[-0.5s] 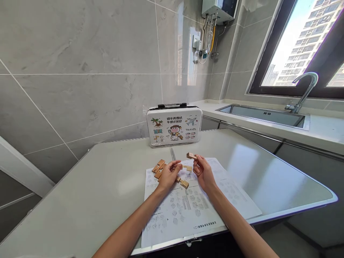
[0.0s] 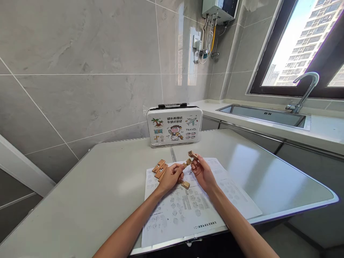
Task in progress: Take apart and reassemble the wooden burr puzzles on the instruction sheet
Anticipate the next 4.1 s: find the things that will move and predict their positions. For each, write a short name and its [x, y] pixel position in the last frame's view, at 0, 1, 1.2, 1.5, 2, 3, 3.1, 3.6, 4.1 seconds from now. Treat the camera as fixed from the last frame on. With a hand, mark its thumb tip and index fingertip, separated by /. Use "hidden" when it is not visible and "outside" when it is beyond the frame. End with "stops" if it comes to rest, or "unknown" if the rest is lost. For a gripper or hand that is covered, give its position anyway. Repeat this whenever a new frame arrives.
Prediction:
wooden burr puzzle of notched sticks: [193, 156] [182, 160] [180, 158] [183, 158] [182, 158] [182, 159] [182, 159] [183, 160] [184, 164]
notched wooden stick: [186, 164] [180, 162] [178, 162] [180, 161] [180, 160] [181, 161] [181, 161] [183, 161] [184, 166]
left hand: [185, 165]/[186, 171] [181, 163]/[182, 165] [180, 162]/[180, 163] [182, 163]/[182, 163] [180, 162]/[181, 163] [181, 163]/[182, 164] [181, 163]/[181, 164] [182, 163]/[183, 165] [184, 166]/[185, 165]
right hand: [198, 156]/[195, 157] [184, 165]/[185, 163] [184, 165]/[183, 164] [184, 165]/[184, 163] [187, 162]/[183, 161] [185, 165]/[187, 165] [184, 166]/[188, 165] [184, 165]/[187, 164] [181, 169]/[185, 164]

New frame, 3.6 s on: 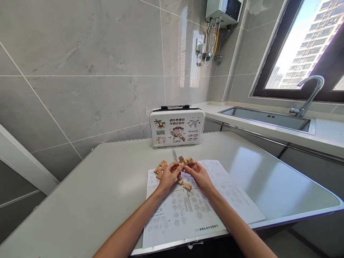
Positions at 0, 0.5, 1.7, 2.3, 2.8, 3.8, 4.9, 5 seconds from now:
wooden burr puzzle of notched sticks: [185, 161] [186, 166] [175, 158] [175, 161] [176, 167] [180, 166] stops
notched wooden stick: [185, 185] [185, 185] [183, 177] [185, 165] [180, 170] hidden hidden hidden
left hand: [184, 165]/[185, 166] [186, 167]/[187, 167] [174, 157]/[175, 160] [172, 157]/[176, 156] [176, 160]/[177, 161] [185, 175]/[183, 161] [188, 174]/[184, 160] [188, 174]/[185, 160]
right hand: [186, 167]/[188, 166] [183, 171]/[187, 166] [177, 177]/[176, 175] [186, 165]/[183, 167] [183, 167]/[185, 172] [186, 167]/[187, 168] [190, 164]/[186, 164] [190, 164]/[185, 163]

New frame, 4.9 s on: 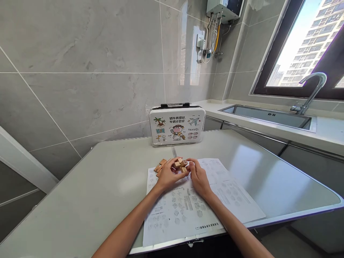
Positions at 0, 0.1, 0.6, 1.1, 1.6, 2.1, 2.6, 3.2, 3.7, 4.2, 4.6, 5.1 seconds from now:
wooden burr puzzle of notched sticks: [181, 166] [180, 164] [181, 167] [183, 169] [183, 167] [208, 154] [213, 156] stops
slotted wooden plate: [160, 166] [160, 166] [160, 166] [160, 166] [160, 166] hidden hidden hidden [166, 163] [165, 160] [165, 156] [170, 156]
slotted wooden plate: hidden hidden hidden hidden hidden hidden hidden [168, 175] [168, 175] [169, 176] [171, 175] [179, 165]
left hand: [188, 173]/[184, 159] [188, 172]/[185, 159] [186, 174]/[189, 165] [188, 178]/[189, 164] [189, 177]/[187, 159] [172, 167]/[167, 157] [172, 166]/[165, 157] [164, 160]/[159, 167] [166, 159]/[162, 166] [162, 152]/[162, 159] [162, 153]/[162, 159] [168, 156]/[168, 157]
right hand: [190, 163]/[186, 162] [190, 162]/[185, 161] [187, 164]/[192, 175] [189, 164]/[193, 177] [189, 162]/[194, 176] [206, 152]/[207, 157] [210, 153]/[211, 156] [212, 152]/[211, 156] [190, 157]/[192, 163] [167, 177]/[171, 168] [168, 179]/[171, 167] [174, 168]/[180, 158]

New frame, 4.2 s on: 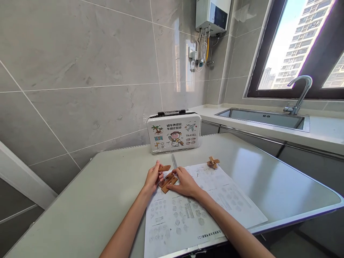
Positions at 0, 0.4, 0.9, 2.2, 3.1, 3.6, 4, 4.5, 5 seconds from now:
slotted wooden plate: [164, 168] [164, 164] [169, 164] [168, 170] [168, 172] [169, 172] [169, 172] [170, 172] [172, 172]
slotted wooden plate: [170, 184] [171, 183] [179, 172] [174, 168] [174, 171] stops
left hand: [161, 160]/[162, 167] [162, 161]/[162, 166] [168, 163]/[168, 164] [168, 165]/[167, 169] stops
right hand: [168, 185]/[172, 176] [168, 187]/[171, 174] [175, 175]/[180, 164] [174, 178]/[176, 163] [174, 181]/[176, 166] stops

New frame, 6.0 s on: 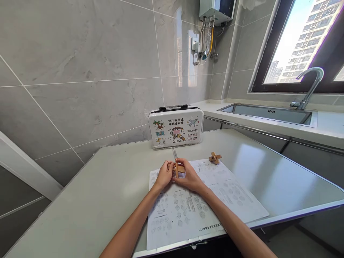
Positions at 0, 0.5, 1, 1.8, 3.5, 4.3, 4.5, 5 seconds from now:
slotted wooden plate: [178, 168] [179, 168] [179, 168] [176, 168] [179, 157] [176, 167] [175, 169] [173, 177]
slotted wooden plate: [177, 169] [177, 169] [178, 168] [176, 167] [183, 159] [180, 164] [179, 165] [179, 173]
slotted wooden plate: hidden hidden hidden hidden hidden [164, 154] [165, 155] [168, 165]
right hand: [174, 178]/[176, 161] [174, 177]/[177, 160] [173, 177]/[177, 158] [180, 163]/[179, 165] [186, 157]/[185, 162] [183, 159]/[183, 166] [183, 160]/[183, 167] [179, 164]/[179, 171]

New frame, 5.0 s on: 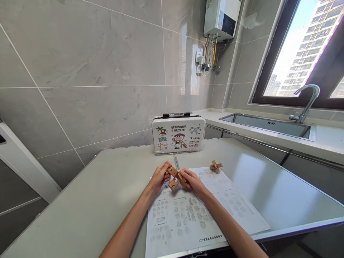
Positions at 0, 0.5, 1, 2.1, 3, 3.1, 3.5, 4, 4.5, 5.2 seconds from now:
slotted wooden plate: [175, 183] [174, 186] [173, 184] [173, 171] [172, 173] [172, 173] [172, 174] [172, 175] [173, 174] [176, 169]
slotted wooden plate: [181, 179] [180, 181] [180, 180] [177, 169] [175, 171] [175, 171] [176, 172] [176, 173] [176, 173] [176, 169]
left hand: [170, 161]/[170, 169] [172, 162]/[173, 169] [173, 163]/[171, 171] [181, 172]/[175, 161] [181, 176]/[174, 166] [180, 176]/[174, 166] [181, 179]/[174, 167] [182, 183]/[176, 169] [180, 180]/[175, 169] [171, 165]/[174, 168]

